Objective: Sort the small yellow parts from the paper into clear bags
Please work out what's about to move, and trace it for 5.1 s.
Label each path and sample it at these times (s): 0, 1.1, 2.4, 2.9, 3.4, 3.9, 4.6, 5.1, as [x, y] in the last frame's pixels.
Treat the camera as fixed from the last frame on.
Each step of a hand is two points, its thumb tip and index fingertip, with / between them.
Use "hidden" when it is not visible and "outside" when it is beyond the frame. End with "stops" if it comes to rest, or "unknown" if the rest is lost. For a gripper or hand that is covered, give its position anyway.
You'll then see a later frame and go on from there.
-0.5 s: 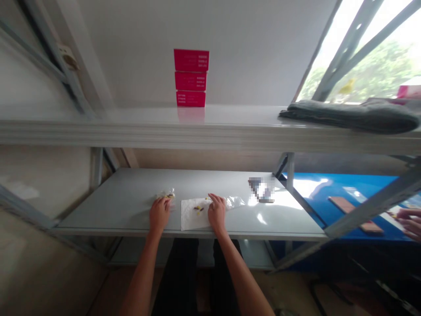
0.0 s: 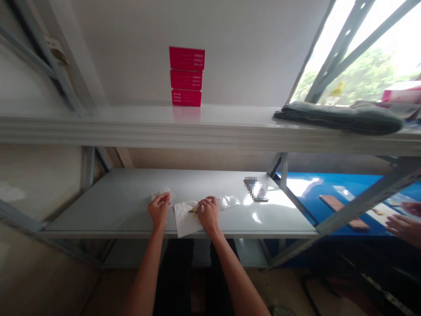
white paper sheet: [189, 218] [190, 215] [199, 213] stops
small clear zip bag: [165, 200] [180, 200] [182, 202] [185, 203] [186, 202] [185, 204] stops
left hand: [169, 195]/[169, 193] [183, 203]/[183, 205] [184, 203]/[185, 203] [186, 205]/[187, 208] [185, 207]/[188, 210] [186, 206]/[187, 209] [186, 205]/[188, 208] [187, 206]/[187, 204]
right hand: [201, 206]/[196, 206] [204, 201]/[199, 201] [186, 206]/[184, 206] [189, 208]/[187, 207] [189, 209]/[187, 210] [188, 210]/[185, 205] [189, 207]/[187, 209] [189, 206]/[188, 208]

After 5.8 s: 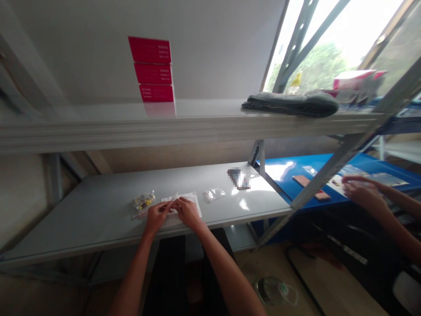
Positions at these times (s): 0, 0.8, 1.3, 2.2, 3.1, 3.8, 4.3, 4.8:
small clear zip bag: [171, 205] [175, 206] [172, 203] [170, 202] [172, 201] [208, 194] hidden hidden
left hand: [173, 204]/[174, 203] [172, 207]/[171, 211] [167, 200]/[164, 192] [157, 198]/[155, 191] [162, 200]/[162, 195] [163, 204]/[167, 202] [168, 205]/[172, 198] [149, 206]/[150, 205]
right hand: [175, 205]/[173, 208] [182, 201]/[179, 201] [183, 200]/[174, 198] [180, 200]/[178, 201] [179, 200]/[178, 201] [207, 191]/[210, 193] [192, 204]/[187, 202] [203, 196]/[198, 191]

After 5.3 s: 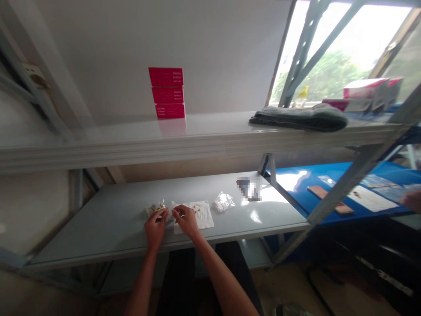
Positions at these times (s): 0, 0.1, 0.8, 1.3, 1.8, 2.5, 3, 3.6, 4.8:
small clear zip bag: [168, 214] [169, 216] [168, 217] [168, 220] [173, 218] [171, 218] [172, 218] [173, 213] [184, 208]
left hand: [167, 211]/[168, 209] [167, 211]/[168, 210] [164, 210]/[169, 205] [165, 213]/[164, 212] [174, 217]/[174, 219] [173, 216]/[173, 223] [172, 218]/[174, 219] [168, 212]/[168, 206] [178, 200]/[177, 197]
right hand: [174, 211]/[173, 213] [174, 213]/[172, 213] [171, 216]/[170, 219] [172, 215]/[171, 219] [176, 212]/[176, 219] [175, 213]/[174, 220] [174, 217]/[172, 221] [180, 210]/[179, 209] [195, 206]/[192, 208]

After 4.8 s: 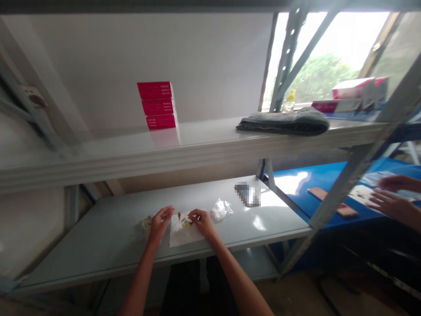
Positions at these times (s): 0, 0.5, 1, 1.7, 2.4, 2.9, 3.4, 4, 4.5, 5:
small clear zip bag: [180, 218] [184, 215] [182, 215] [183, 217] [220, 207] hidden hidden hidden hidden hidden
small clear zip bag: hidden hidden hidden hidden [152, 224] [154, 227] [168, 232] [168, 232] [167, 226] [165, 230]
left hand: [174, 210]/[174, 207] [181, 210]/[182, 208] [177, 207]/[177, 205] [178, 214]/[178, 212] [157, 227]/[159, 227] [157, 223]/[155, 222] [167, 228]/[167, 228] [167, 230]/[167, 232] [164, 225]/[167, 221] [159, 225]/[155, 220]
right hand: [191, 215]/[189, 217] [190, 216]/[186, 215] [191, 215]/[189, 216] [191, 213]/[190, 215] [223, 204]/[225, 205] [174, 225]/[174, 222] [171, 227]/[169, 230] [173, 229]/[171, 233] [174, 227]/[175, 221] [171, 224]/[171, 230]

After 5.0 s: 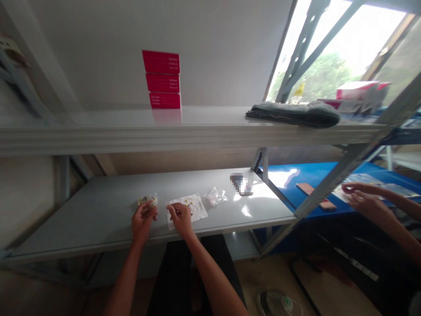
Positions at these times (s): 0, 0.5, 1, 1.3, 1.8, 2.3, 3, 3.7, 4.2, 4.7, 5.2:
small clear zip bag: [161, 212] [177, 201] [180, 199] [194, 197] [213, 193] hidden hidden hidden hidden hidden hidden
small clear zip bag: hidden hidden hidden [151, 204] [146, 204] [160, 209] [166, 212] [166, 211] [167, 209] stops
left hand: [156, 207]/[152, 202] [171, 196]/[168, 192] [171, 192]/[172, 187] [158, 206]/[160, 204] [148, 205]/[149, 205] [160, 205]/[156, 202] [166, 208]/[165, 207] [166, 208]/[165, 206] [167, 210]/[167, 203] [167, 212]/[168, 203] [170, 208]/[168, 201]
right hand: [168, 206]/[167, 211] [187, 198]/[190, 191] [190, 200]/[187, 201] [198, 192]/[197, 194] [213, 195]/[213, 195] [160, 217]/[162, 212] [166, 212]/[167, 212] [171, 211]/[166, 214] [169, 211]/[167, 214] [173, 211]/[171, 206] [173, 210]/[170, 208]

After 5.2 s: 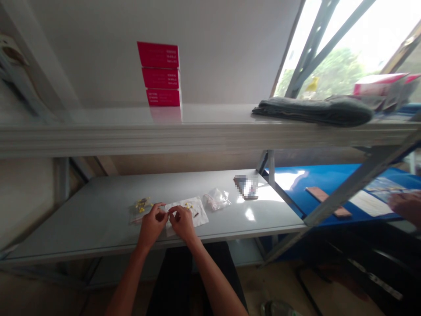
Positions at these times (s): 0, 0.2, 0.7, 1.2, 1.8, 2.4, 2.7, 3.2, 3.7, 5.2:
small clear zip bag: [167, 213] [168, 212] [163, 208] [176, 205] [179, 201] [219, 197] hidden hidden hidden hidden
small clear zip bag: hidden hidden hidden hidden hidden [144, 214] [137, 210] [157, 217] stops
left hand: [168, 213]/[166, 205] [165, 216]/[165, 210] [159, 205]/[161, 200] [168, 202]/[170, 200] [170, 194]/[172, 191] [148, 213]/[148, 216] [139, 208]/[140, 206] [158, 214]/[156, 213] [159, 215]/[160, 215] [155, 216]/[151, 226]
right hand: [172, 215]/[169, 212] [176, 213]/[172, 212] [177, 210]/[168, 203] [182, 206]/[183, 196] [189, 203]/[187, 205] [219, 199]/[218, 196] [189, 206]/[187, 208] [159, 218]/[156, 214] [160, 217]/[156, 217] [164, 218]/[156, 213]

